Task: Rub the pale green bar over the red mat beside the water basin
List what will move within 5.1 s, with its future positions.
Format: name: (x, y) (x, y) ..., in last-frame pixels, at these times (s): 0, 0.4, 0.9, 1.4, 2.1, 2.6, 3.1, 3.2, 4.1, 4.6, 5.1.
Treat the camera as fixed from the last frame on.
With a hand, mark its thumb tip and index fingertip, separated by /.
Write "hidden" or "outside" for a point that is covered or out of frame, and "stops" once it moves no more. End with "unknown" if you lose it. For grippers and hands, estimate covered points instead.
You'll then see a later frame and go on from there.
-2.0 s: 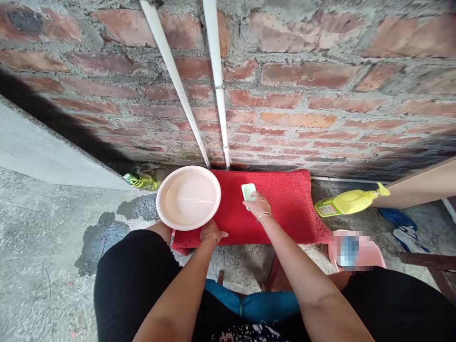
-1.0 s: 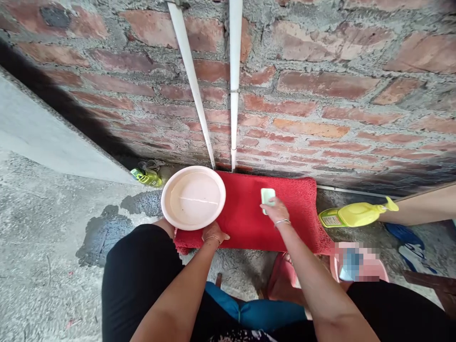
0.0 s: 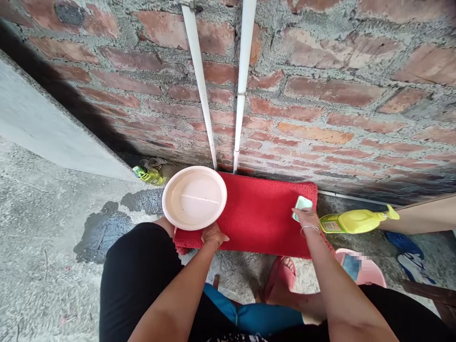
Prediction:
pale green bar: (303, 206) (228, 182) (289, 185) (284, 188) (275, 193) (283, 200) (242, 200) (260, 200) (246, 207) (281, 214) (301, 228)
right hand: (292, 208)/(299, 210) (227, 190)/(231, 185) (284, 191)/(290, 188) unknown

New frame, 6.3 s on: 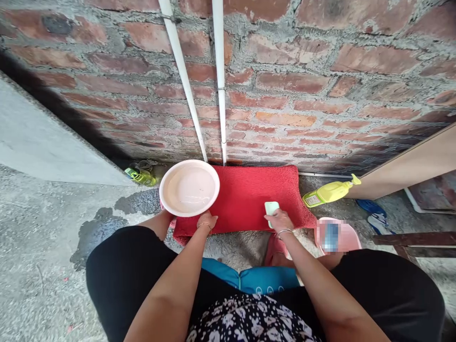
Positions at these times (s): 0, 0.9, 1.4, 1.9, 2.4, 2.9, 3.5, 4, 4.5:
pale green bar: (272, 210) (302, 225) (233, 202) (223, 195) (261, 200) (287, 206) (222, 183) (288, 190) (236, 195)
right hand: (266, 216)/(273, 216) (293, 227)/(301, 230) (226, 206)/(232, 207) (216, 202)/(220, 200) (255, 206)/(261, 205) (278, 208)/(287, 211) (217, 193)/(222, 188) (280, 195)/(287, 194) (238, 205)/(241, 198)

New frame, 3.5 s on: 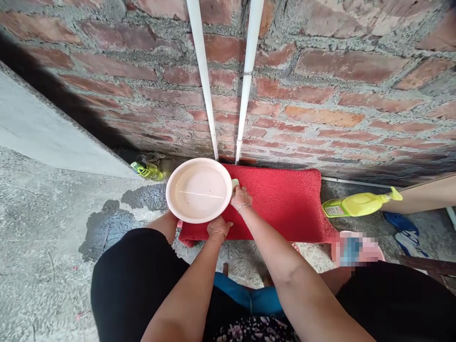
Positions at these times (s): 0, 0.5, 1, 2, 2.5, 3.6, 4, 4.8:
pale green bar: (234, 185) (310, 199) (250, 200) (245, 185) (326, 199) (300, 180) (238, 174) (240, 171)
right hand: (229, 196)/(234, 191) (300, 204)/(309, 203) (252, 213)/(255, 203) (244, 196)/(247, 187) (315, 202)/(323, 200) (291, 188)/(299, 184) (239, 183)/(242, 176) (239, 180)/(242, 175)

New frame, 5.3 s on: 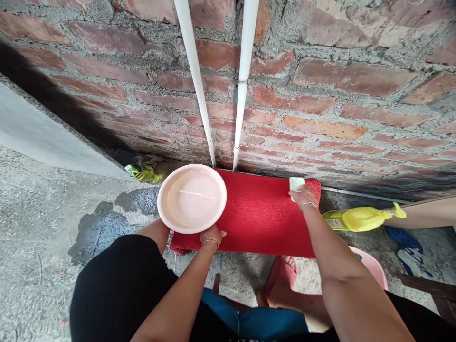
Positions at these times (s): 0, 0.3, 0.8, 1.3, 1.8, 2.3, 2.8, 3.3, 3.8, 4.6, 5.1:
pale green bar: (297, 186) (282, 185) (268, 190) (285, 198) (258, 202) (276, 209) (276, 217) (257, 227) (333, 249) (305, 241) (247, 222)
right hand: (289, 192)/(296, 190) (275, 194)/(282, 191) (263, 200)/(268, 195) (277, 206)/(283, 203) (255, 214)/(260, 207) (271, 219)/(278, 214) (273, 227)/(279, 222) (258, 240)/(262, 233) (316, 250)/(324, 251) (297, 250)/(304, 248) (247, 236)/(251, 228)

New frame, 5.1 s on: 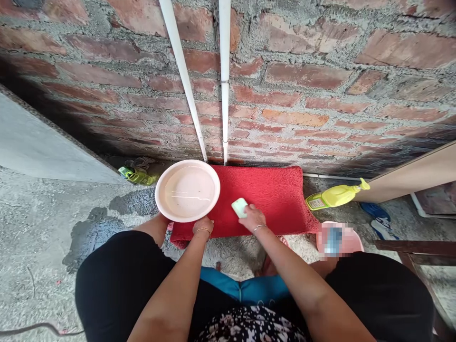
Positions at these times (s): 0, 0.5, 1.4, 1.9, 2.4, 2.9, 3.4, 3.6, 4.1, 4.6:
pale green bar: (241, 208) (246, 199) (226, 195) (289, 198) (247, 186) (243, 181) (286, 188) (266, 181) (252, 179) (236, 173)
right hand: (242, 220)/(245, 213) (243, 211)/(249, 206) (225, 206)/(230, 199) (279, 203)/(287, 203) (245, 196)/(250, 192) (241, 192)/(246, 188) (279, 192)/(285, 191) (261, 188)/(267, 186) (249, 188)/(254, 184) (234, 182)/(239, 178)

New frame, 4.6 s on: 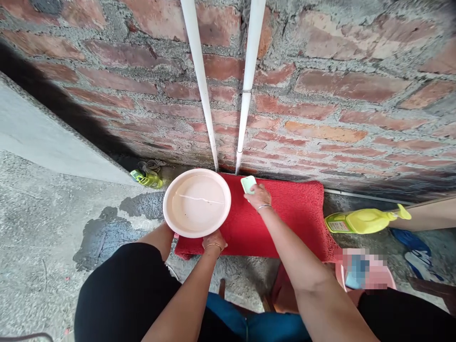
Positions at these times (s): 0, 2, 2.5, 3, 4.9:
pale green bar: (249, 185) (287, 196) (251, 207) (324, 226) (278, 236)
right hand: (246, 196)/(251, 191) (282, 205)/(287, 203) (251, 219)/(255, 214) (309, 229)/(316, 230) (276, 251)/(281, 246)

